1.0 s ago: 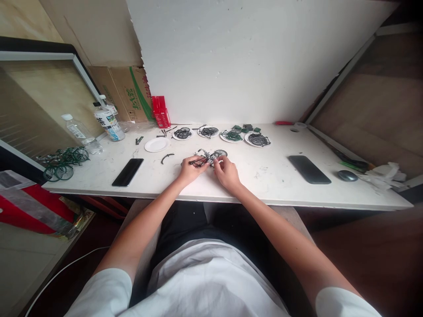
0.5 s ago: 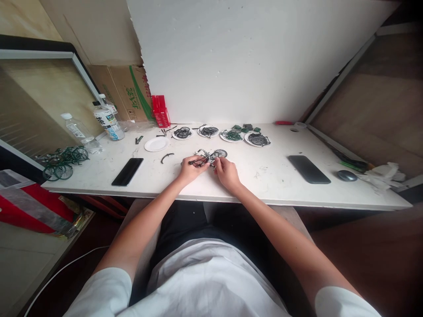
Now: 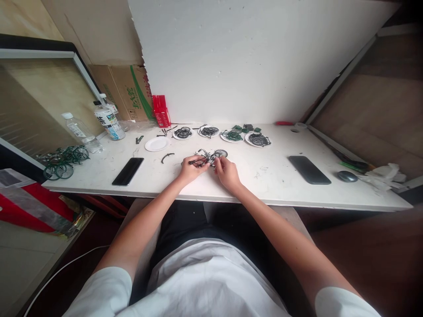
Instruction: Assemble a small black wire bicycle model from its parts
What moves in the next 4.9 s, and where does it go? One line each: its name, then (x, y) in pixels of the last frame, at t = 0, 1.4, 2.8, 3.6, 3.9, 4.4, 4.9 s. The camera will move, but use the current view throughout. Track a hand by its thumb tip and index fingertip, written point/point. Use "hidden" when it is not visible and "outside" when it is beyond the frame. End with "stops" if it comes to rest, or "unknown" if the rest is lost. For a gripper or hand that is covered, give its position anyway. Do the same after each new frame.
small black wire bicycle model: (203, 159) (205, 158) (213, 157) (212, 156) (213, 157) (211, 158) (205, 153)
left hand: (211, 166)/(207, 162) (211, 162)/(207, 161) (142, 168)/(137, 165) (153, 165)/(149, 162) (202, 167)/(202, 171) (215, 163)/(218, 164) (210, 160)/(209, 157)
right hand: (216, 158)/(216, 166) (217, 157)/(221, 156) (223, 158)/(227, 155) (222, 158)/(226, 155) (220, 158)/(223, 157) (217, 164)/(214, 161) (213, 167)/(209, 155)

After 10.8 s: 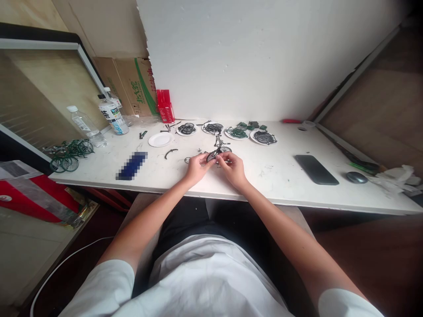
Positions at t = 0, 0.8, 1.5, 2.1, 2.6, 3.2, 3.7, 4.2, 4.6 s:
small black wire bicycle model: (217, 149) (216, 147) (220, 150) (221, 161) (218, 164) (220, 166) (218, 165) (222, 164) (218, 158)
left hand: (217, 160)/(215, 154) (210, 157)/(212, 150) (212, 157)/(220, 150) (221, 159)/(218, 146) (220, 159)/(217, 146) (221, 161)/(220, 153) (221, 159)/(222, 152) (225, 160)/(225, 157) (221, 160)/(222, 151)
right hand: (217, 156)/(218, 159) (218, 157)/(219, 160) (230, 152)/(225, 143) (226, 154)/(221, 151) (224, 155)/(223, 157) (224, 153)/(226, 165) (224, 154)/(226, 163) (228, 149)/(230, 166) (222, 156)/(224, 156)

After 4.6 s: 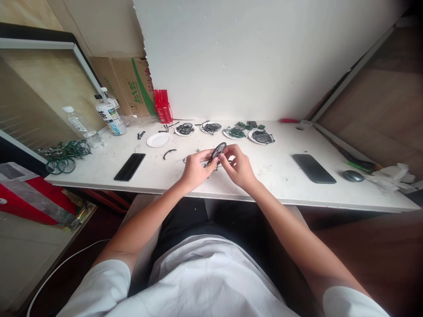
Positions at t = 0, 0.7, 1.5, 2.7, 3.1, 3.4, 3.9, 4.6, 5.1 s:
small black wire bicycle model: (216, 158) (216, 158) (216, 160) (217, 158) (218, 160) (219, 163) (208, 158) stops
left hand: (219, 160)/(220, 151) (218, 161)/(220, 153) (218, 161)/(222, 151) (217, 161)/(222, 145) (221, 164)/(218, 143) (222, 163)/(221, 153) (209, 157)/(213, 150) (209, 159)/(209, 155) (207, 160)/(209, 160)
right hand: (220, 156)/(222, 156) (222, 153)/(223, 161) (224, 155)/(224, 165) (224, 157)/(225, 160) (223, 157)/(225, 160) (224, 156)/(223, 155) (214, 161)/(211, 159) (213, 159)/(212, 160) (210, 160)/(212, 161)

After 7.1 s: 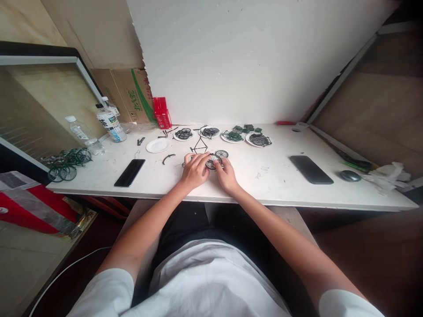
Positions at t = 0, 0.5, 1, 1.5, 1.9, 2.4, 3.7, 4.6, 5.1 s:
small black wire bicycle model: (204, 152) (207, 160) (210, 157) (205, 155) (205, 154) (194, 150) (188, 150) stops
left hand: (206, 167)/(213, 157) (207, 162)/(197, 147) (204, 158)/(204, 164) (206, 158)/(207, 152) (205, 159)/(205, 154) (195, 152)/(192, 147) (190, 150)/(187, 149) stops
right hand: (216, 159)/(216, 166) (221, 157)/(219, 164) (218, 158)/(217, 164) (211, 162)/(210, 166) (208, 164)/(209, 169) (212, 163)/(209, 165) (202, 177)/(203, 170) (206, 173)/(202, 170) (204, 175)/(201, 175)

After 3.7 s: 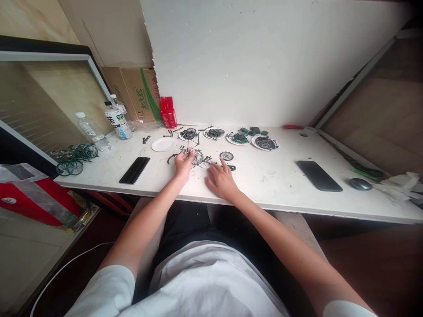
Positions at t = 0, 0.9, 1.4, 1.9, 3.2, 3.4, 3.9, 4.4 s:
small black wire bicycle model: (194, 151) (194, 150) (194, 150) (195, 150) (210, 154) stops
left hand: (196, 150)/(192, 149) (196, 151)/(193, 149) (195, 151)/(193, 149) (197, 151)/(194, 149) (209, 158)/(207, 153) stops
right hand: (207, 178)/(207, 171) (210, 174)/(206, 171) (208, 176)/(205, 176) (214, 174)/(209, 175) (221, 161)/(218, 166) stops

